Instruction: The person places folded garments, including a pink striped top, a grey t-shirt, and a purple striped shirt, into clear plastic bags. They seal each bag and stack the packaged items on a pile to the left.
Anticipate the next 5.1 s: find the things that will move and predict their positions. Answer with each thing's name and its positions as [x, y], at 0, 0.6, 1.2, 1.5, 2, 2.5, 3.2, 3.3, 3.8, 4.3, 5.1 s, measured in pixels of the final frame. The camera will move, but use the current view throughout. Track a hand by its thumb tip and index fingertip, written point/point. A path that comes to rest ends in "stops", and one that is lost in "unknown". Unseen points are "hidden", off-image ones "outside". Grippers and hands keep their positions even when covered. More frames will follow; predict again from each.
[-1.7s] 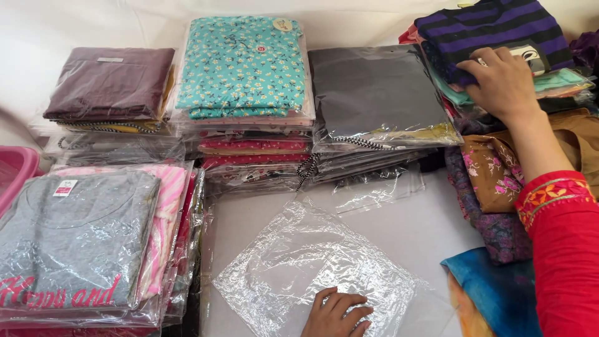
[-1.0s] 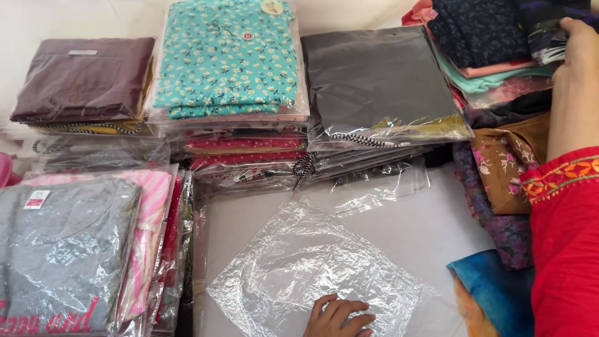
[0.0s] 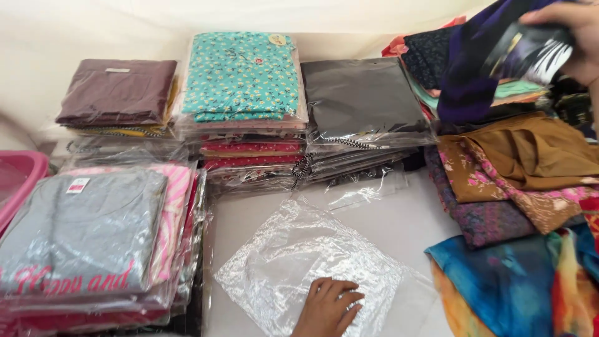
purple and black striped shirt: [501, 56] [346, 306] [358, 302] [356, 296] [359, 313] [361, 320] [498, 303] [495, 306] outside outside [351, 302]
clear plastic bag: [314, 271] [314, 271] [314, 271] [314, 271] [314, 271] [314, 271] [329, 270] [331, 274] [321, 267] [320, 268] [326, 269]
left hand: [358, 308]/[360, 298] [324, 328]/[337, 331] outside/[330, 328] outside/[325, 323] [313, 324]/[319, 311] [328, 303]/[330, 293] outside/[380, 322] outside/[380, 321] [354, 317]/[364, 301] [359, 325]/[368, 310] outside/[377, 319]
right hand: [527, 21]/[523, 11] outside/[371, 323] [417, 292]/[423, 259] [367, 254]/[376, 235] [354, 272]/[351, 241] [333, 304]/[343, 255] [506, 300]/[506, 247] [501, 307]/[503, 255] outside/[420, 306] outside/[387, 310] [324, 326]/[301, 303]

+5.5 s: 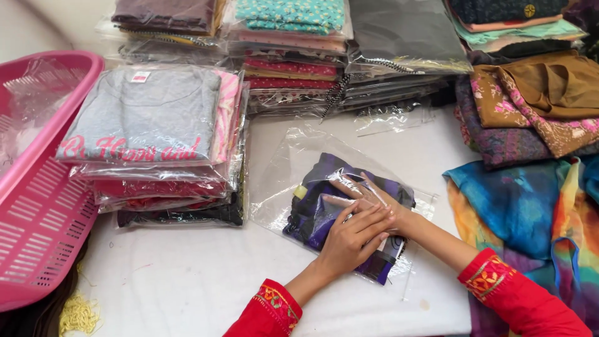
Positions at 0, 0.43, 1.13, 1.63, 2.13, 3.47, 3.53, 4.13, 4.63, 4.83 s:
purple and black striped shirt: [348, 213] [328, 183] [315, 187] [314, 184] [316, 188] [328, 186] [329, 187] [334, 191] [334, 167] [336, 185]
clear plastic bag: [337, 206] [342, 195] [335, 199] [334, 195] [341, 202] [348, 207] [349, 208] [356, 215] [338, 169] [338, 187]
left hand: [384, 235]/[392, 217] [389, 243]/[396, 220] [390, 242]/[397, 223] [390, 243]/[397, 224] [396, 248]/[383, 205] [331, 260]/[298, 236] [335, 259]/[301, 236] [323, 269]/[296, 239] [284, 213]/[271, 214] [291, 244]/[288, 245]
right hand: [345, 222]/[324, 197] [316, 196]/[308, 160] [309, 200]/[296, 169] [304, 196]/[295, 165] [412, 230]/[404, 208] [409, 173]/[407, 179] [410, 173]/[407, 179] [414, 198]/[409, 201] [406, 159]/[405, 158] [418, 197]/[418, 196]

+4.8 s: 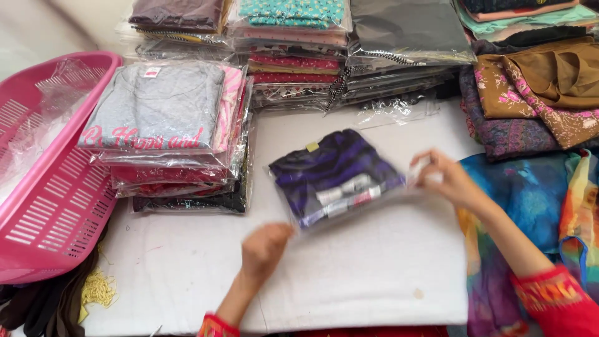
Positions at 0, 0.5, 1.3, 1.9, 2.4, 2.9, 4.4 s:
purple and black striped shirt: [335, 178] [340, 191] [343, 198] [342, 202] [344, 197] [345, 195] [355, 182]
clear plastic bag: [337, 180] [340, 193] [343, 200] [342, 203] [344, 199] [347, 197] [355, 184]
left hand: [290, 233]/[286, 234] [317, 252]/[314, 219] [352, 213]/[319, 168] [351, 217]/[318, 172] [338, 214]/[311, 172] [289, 212]/[268, 201] [309, 195]/[303, 178]
right hand: [418, 190]/[417, 190] [398, 208]/[389, 178] [348, 205]/[343, 164] [346, 208]/[340, 168] [363, 186]/[353, 158] [386, 176]/[399, 176] [399, 180]/[401, 173]

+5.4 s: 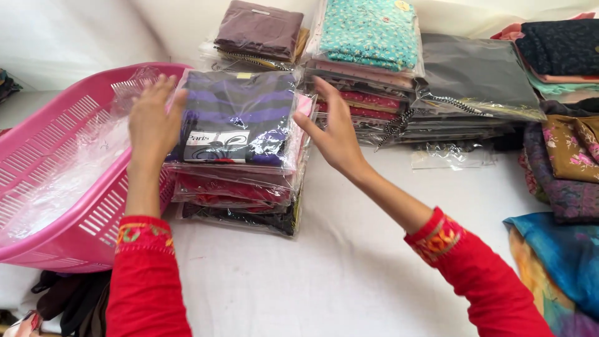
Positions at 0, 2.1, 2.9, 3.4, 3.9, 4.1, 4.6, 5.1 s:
purple and black striped shirt: [236, 117] [232, 138] stops
clear plastic bag: [236, 119] [231, 140] stops
clear plastic bag with round white sticker: hidden hidden [116, 155] [105, 156] [136, 125] [276, 116] [374, 211] [385, 228]
right hand: [291, 117]/[309, 84] [389, 234]/[386, 209] [409, 240]/[406, 220] [409, 240]/[407, 221] [408, 242]/[407, 223] [428, 226]/[418, 210] [454, 213]/[468, 185] [470, 206]/[498, 186]

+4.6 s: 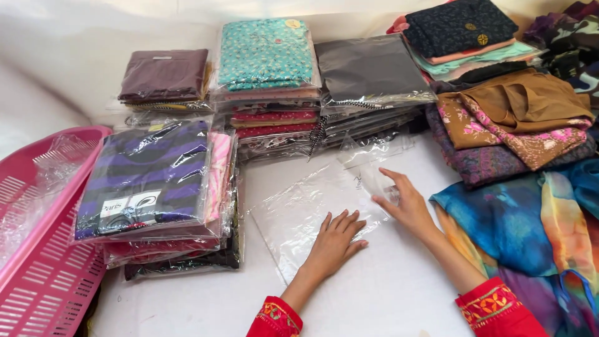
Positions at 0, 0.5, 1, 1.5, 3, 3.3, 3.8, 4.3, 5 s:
clear plastic bag with round white sticker: [318, 211] [335, 223] [338, 245] [327, 219] [331, 234] stops
navy patterned garment with gold buttons: [459, 28] [459, 28] [459, 28] [459, 28] [448, 15] [450, 19] [470, 13] [351, 225] [347, 216]
left hand: [365, 243]/[361, 221] [323, 236]/[316, 213] [357, 291]/[371, 248] [347, 240]/[349, 230] [360, 248]/[358, 248] [362, 247]/[359, 247] [360, 244]/[356, 239] [293, 213]/[335, 207] [343, 225]/[331, 214]
right hand: [375, 198]/[382, 169] [387, 188]/[405, 164] [370, 232]/[353, 210] [379, 206]/[378, 191] [451, 30]/[451, 19] [450, 35]/[449, 18] outside [386, 279]/[363, 244] [363, 211]/[365, 192]

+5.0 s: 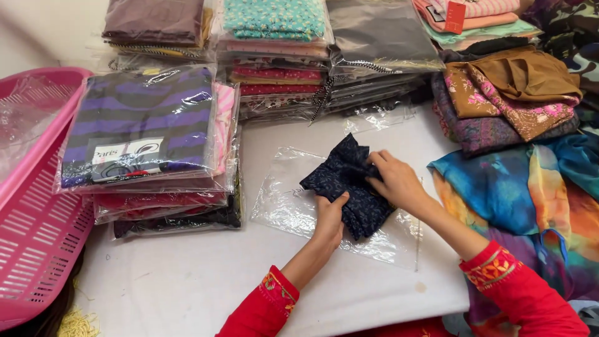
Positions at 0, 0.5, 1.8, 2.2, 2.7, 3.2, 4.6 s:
clear plastic bag with round white sticker: [335, 206] [335, 206] [323, 199] [322, 203] [319, 205] [317, 202] [337, 241]
navy patterned garment with gold buttons: [351, 185] [358, 188] [415, 223] [414, 210] [413, 214] [448, 235] [447, 170]
left hand: [347, 194]/[335, 184] [367, 194]/[353, 173] [369, 203]/[378, 194] [369, 203]/[377, 195] [370, 204]/[376, 191] [376, 218]/[374, 188] [348, 286]/[341, 270]
right hand: [369, 181]/[372, 162] [360, 208]/[369, 167] [425, 251]/[406, 197] [420, 203]/[409, 186] [427, 201]/[425, 167] [455, 212]/[457, 178] [444, 180]/[455, 158]

